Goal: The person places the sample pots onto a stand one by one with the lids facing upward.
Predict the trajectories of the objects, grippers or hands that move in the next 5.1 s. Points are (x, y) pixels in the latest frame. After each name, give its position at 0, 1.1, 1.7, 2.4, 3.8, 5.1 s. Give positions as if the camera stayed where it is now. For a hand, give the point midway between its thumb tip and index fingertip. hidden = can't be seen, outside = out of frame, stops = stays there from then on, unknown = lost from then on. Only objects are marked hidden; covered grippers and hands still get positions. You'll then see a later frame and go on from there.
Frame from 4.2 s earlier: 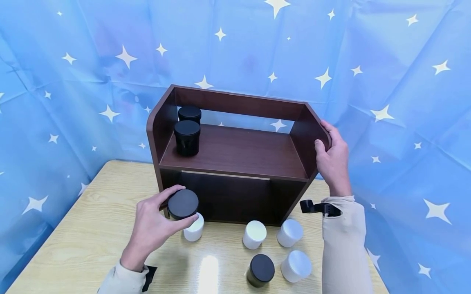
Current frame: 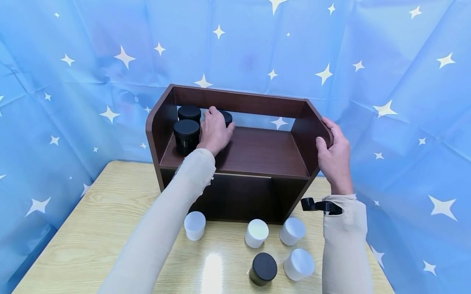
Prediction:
left hand: (231, 116) (232, 113) (252, 104) (260, 178) (213, 214) (209, 222)

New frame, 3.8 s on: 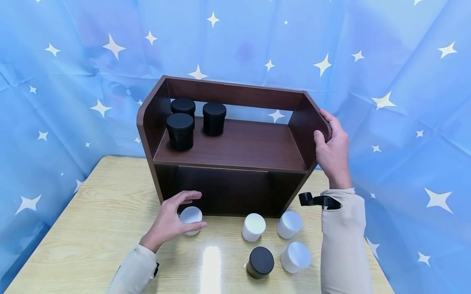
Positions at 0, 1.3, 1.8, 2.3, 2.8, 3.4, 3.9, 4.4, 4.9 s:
white sample pot: (191, 220) (191, 220) (192, 220) (194, 221) (196, 219) (198, 208) (200, 191) (204, 176) (205, 158)
left hand: (209, 210) (206, 218) (206, 219) (209, 220) (212, 217) (214, 205) (216, 185) (218, 168) (220, 150)

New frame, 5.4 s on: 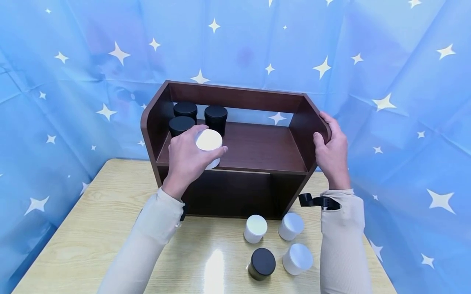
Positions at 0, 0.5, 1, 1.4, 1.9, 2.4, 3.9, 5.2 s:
white sample pot: (209, 147) (216, 141) (218, 138) stops
left hand: (221, 138) (227, 132) (229, 127) (228, 125) (228, 126) (231, 123) (164, 98) (163, 99)

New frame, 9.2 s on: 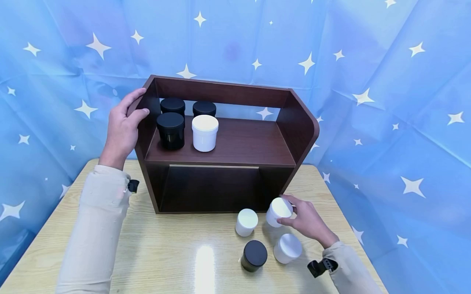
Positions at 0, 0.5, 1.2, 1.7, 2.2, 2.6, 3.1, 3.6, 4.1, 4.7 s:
white sample pot: (279, 212) (278, 210) (278, 206) (278, 203) (277, 202) (274, 201) (275, 198) (275, 197) (275, 194) (276, 189)
right hand: (285, 209) (284, 206) (283, 203) (284, 200) (283, 198) (281, 197) (281, 195) (281, 192) (282, 190) (283, 186)

